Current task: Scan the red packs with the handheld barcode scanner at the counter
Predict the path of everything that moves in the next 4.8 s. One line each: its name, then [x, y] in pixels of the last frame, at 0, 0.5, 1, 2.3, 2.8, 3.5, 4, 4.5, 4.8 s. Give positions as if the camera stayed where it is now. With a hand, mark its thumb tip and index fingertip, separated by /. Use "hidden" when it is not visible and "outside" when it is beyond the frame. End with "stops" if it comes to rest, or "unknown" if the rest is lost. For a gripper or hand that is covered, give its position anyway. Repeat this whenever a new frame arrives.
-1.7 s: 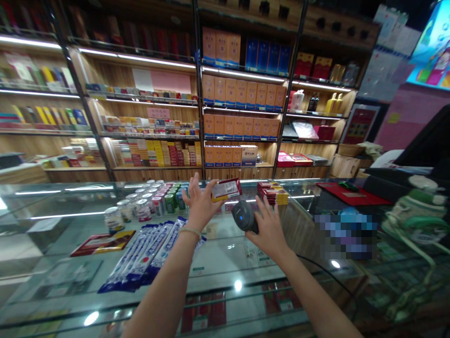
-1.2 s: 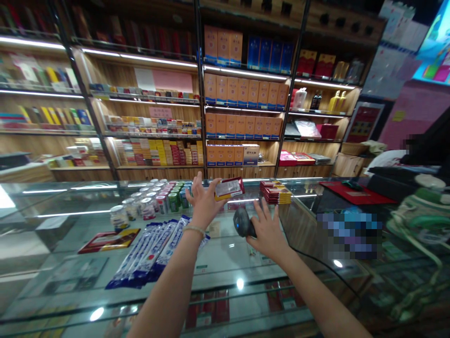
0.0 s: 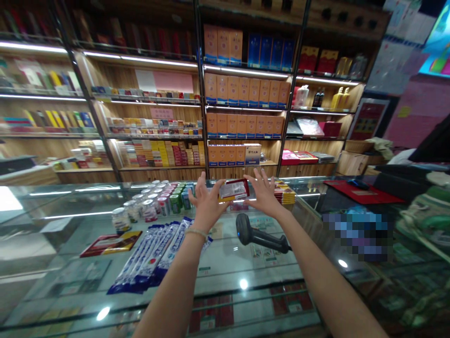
red and yellow flat pack: [233, 191] [237, 190] [240, 193] [242, 192] [242, 192] [202, 195] [127, 218] [106, 244] [111, 249]
left hand: [229, 201]/[223, 183] [232, 202]/[224, 177] [242, 201]/[238, 195] [232, 193]/[226, 188] [231, 204]/[230, 184] [186, 207]/[185, 185] [108, 234]/[112, 207] [84, 263]/[94, 237] [92, 267]/[103, 240]
right hand: [246, 200]/[245, 178] [248, 200]/[251, 183] [242, 204]/[246, 189] [251, 198]/[255, 185] [252, 200]/[255, 185] [214, 205]/[218, 185] [138, 228]/[154, 205] [109, 257]/[134, 230] [112, 263]/[137, 236]

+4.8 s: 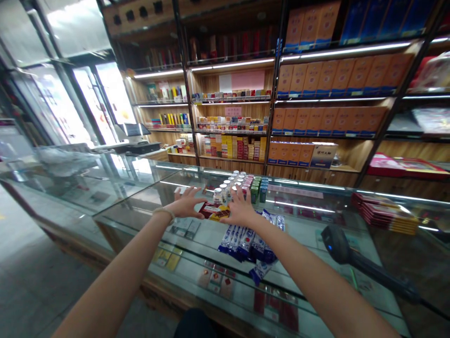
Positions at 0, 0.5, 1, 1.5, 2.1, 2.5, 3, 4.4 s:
red and yellow flat pack: [391, 212] [391, 212] [391, 212] [391, 212] [391, 212] [391, 212] [391, 212] [388, 200]
left hand: [203, 218]/[207, 203] [202, 219]/[206, 200] [205, 211]/[203, 185] [218, 203]/[218, 181] [265, 199]/[265, 178] [307, 191]/[300, 174] [361, 196]/[347, 178] [389, 213]/[358, 193]
right hand: [217, 221]/[228, 206] [215, 222]/[226, 207] [224, 212]/[227, 192] [251, 209]/[251, 189] [311, 210]/[309, 190] [355, 207]/[354, 189] [397, 210]/[400, 193] [397, 209]/[410, 201]

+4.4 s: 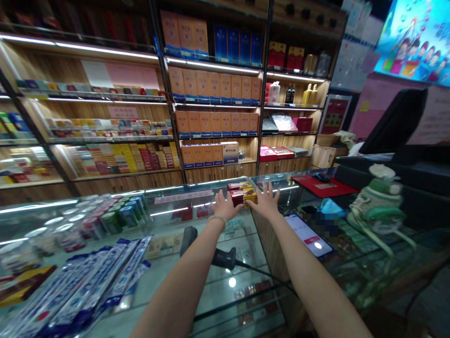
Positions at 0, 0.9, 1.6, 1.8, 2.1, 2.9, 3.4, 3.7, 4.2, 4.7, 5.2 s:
red and yellow flat pack: [243, 193] [241, 191] [221, 170] [206, 174] [188, 181] [184, 194] [182, 201] [179, 204] [171, 211] [174, 217] [181, 223]
left hand: [243, 204]/[228, 193] [233, 199]/[231, 199] [206, 183]/[204, 173] [190, 188]/[188, 177] [170, 196]/[169, 186] [164, 209]/[165, 197] [173, 215]/[159, 193] [176, 217]/[169, 194] [177, 217]/[165, 197] [183, 221]/[175, 199] [192, 230]/[186, 204]
right hand: [248, 199]/[256, 190] [251, 194]/[252, 193] [232, 177]/[238, 171] [220, 181]/[227, 174] [204, 188]/[211, 181] [201, 196]/[203, 196] [200, 199]/[202, 200] [196, 202]/[197, 203] [172, 215]/[176, 213] [189, 205]/[192, 197] [184, 218]/[185, 215]

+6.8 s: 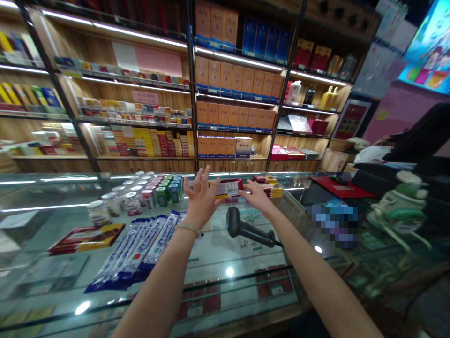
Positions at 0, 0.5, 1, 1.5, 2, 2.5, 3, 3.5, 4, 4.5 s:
black handheld barcode scanner: [246, 229] [244, 224] [241, 223] [243, 213] [243, 209] [239, 213] [235, 211] [240, 219] stops
left hand: [219, 200]/[221, 181] [215, 196]/[218, 178] [215, 197]/[217, 179] [214, 198]/[216, 180] [215, 198]/[215, 180] [214, 197]/[212, 179] [212, 197]/[212, 179] [214, 197]/[211, 178] [220, 198]/[214, 180] [228, 197]/[220, 182]
right hand: [236, 191]/[237, 188] [238, 238]/[241, 209] [240, 234]/[241, 221] [245, 223]/[245, 209] [246, 219]/[246, 205] [241, 221]/[242, 213] [237, 219]/[237, 208] [234, 191]/[236, 190] [236, 182]/[234, 186] [232, 186]/[232, 192]

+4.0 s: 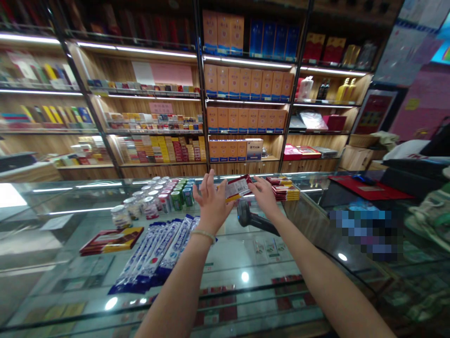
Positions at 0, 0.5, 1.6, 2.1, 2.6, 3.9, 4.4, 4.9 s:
red and yellow flat pack: [237, 188] [237, 192] [244, 196] [242, 187] [240, 185] [189, 195] [116, 223] [104, 241]
left hand: [233, 201]/[227, 182] [242, 200]/[232, 184] [248, 206]/[241, 186] [243, 201]/[225, 174] [232, 194]/[222, 177] [175, 209]/[167, 185] [98, 237]/[89, 213] unknown
right hand: [249, 184]/[247, 188] [245, 188]/[245, 195] [250, 191]/[248, 192] [256, 184]/[252, 186] [252, 187]/[251, 185] [201, 207]/[210, 187] [129, 235]/[147, 208] [111, 252]/[137, 227]

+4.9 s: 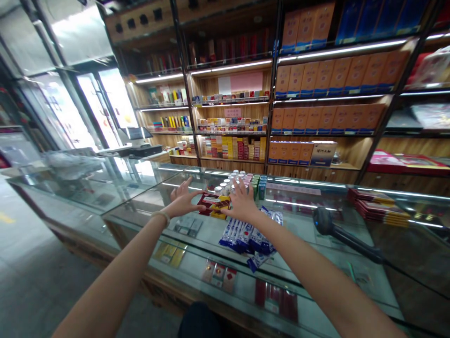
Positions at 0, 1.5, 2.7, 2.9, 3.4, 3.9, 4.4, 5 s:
red and yellow flat pack: [382, 207] [382, 207] [382, 207] [382, 207] [382, 207] [382, 207] [388, 196] [391, 188]
right hand: [219, 210]/[230, 199] [250, 206]/[252, 190] [367, 196]/[369, 182] [379, 193]/[383, 181] [394, 194]/[401, 182] [391, 202]/[402, 193] [392, 205]/[397, 201] [397, 197]/[397, 196]

